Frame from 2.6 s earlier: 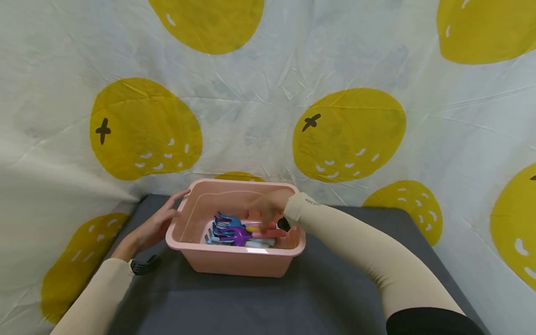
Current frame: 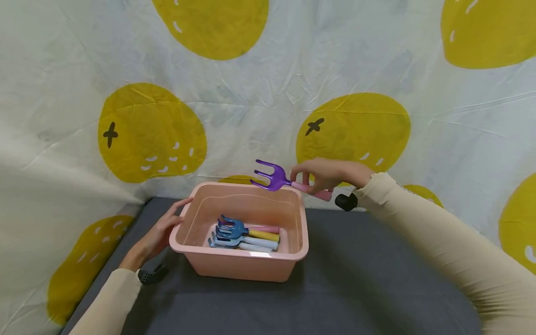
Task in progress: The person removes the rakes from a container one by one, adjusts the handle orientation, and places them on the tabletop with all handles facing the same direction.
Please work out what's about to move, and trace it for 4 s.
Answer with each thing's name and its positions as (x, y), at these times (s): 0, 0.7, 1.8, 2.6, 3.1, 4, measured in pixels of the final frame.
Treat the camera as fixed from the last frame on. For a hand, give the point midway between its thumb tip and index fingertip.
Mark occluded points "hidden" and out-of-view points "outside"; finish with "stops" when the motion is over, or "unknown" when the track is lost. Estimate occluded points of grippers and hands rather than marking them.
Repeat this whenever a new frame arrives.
purple rake with pink handle: (292, 184) (351, 186) (386, 220) (388, 236) stops
right hand: (304, 191) (361, 194) (396, 230) (400, 243) (401, 244) (392, 210)

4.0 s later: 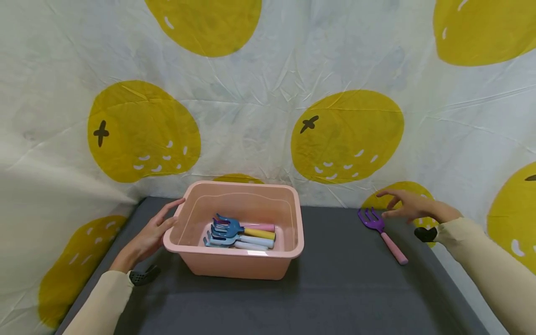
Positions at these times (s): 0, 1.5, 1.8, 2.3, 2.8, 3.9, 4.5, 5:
blue rake with yellow handle: (245, 231) (245, 231) (245, 231) (245, 231) (245, 231) (242, 234) (242, 235) (250, 216)
right hand: (387, 208) (301, 170) (283, 174) (259, 191) (243, 218) (253, 237) (254, 238) unknown

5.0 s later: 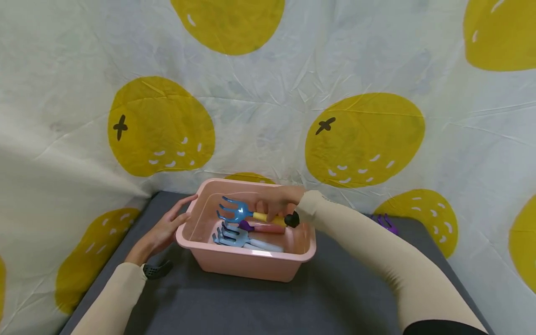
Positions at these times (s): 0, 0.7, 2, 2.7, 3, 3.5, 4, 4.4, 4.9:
blue rake with yellow handle: (261, 218) (277, 187) (351, 194) (377, 223) (379, 233) (380, 243) stops

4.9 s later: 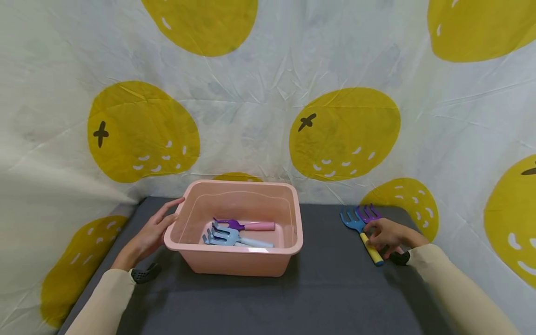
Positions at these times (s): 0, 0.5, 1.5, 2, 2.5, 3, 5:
light blue rake: (241, 240) (241, 240) (241, 240) (241, 240) (241, 240) (241, 240) (241, 215)
right hand: (373, 237) (362, 209) (303, 179) (273, 184) (249, 209) (246, 231) (246, 220)

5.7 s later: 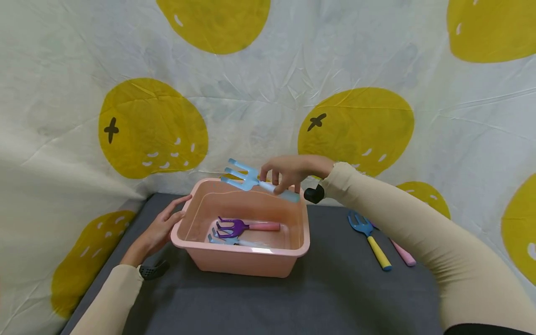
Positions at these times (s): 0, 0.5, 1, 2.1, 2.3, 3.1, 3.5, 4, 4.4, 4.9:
light blue rake: (261, 184) (291, 179) (324, 187) (343, 226) (345, 231) (349, 235) (349, 242) stops
right hand: (272, 190) (302, 188) (334, 194) (350, 232) (352, 238) (354, 242) (355, 238) (351, 216) (340, 198) (324, 185)

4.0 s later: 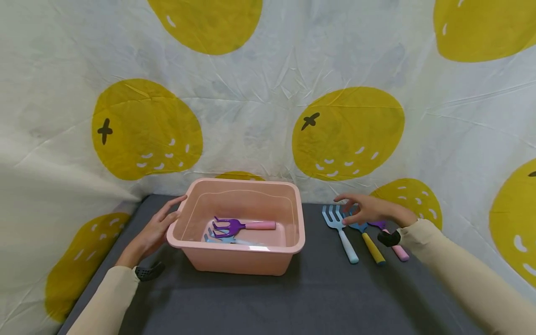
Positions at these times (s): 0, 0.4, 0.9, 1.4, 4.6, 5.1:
purple rake with pink handle: (245, 226) (245, 226) (245, 226) (245, 226) (246, 214) (253, 189)
right hand: (345, 213) (333, 196) (318, 183) (287, 185) (256, 218) (267, 196)

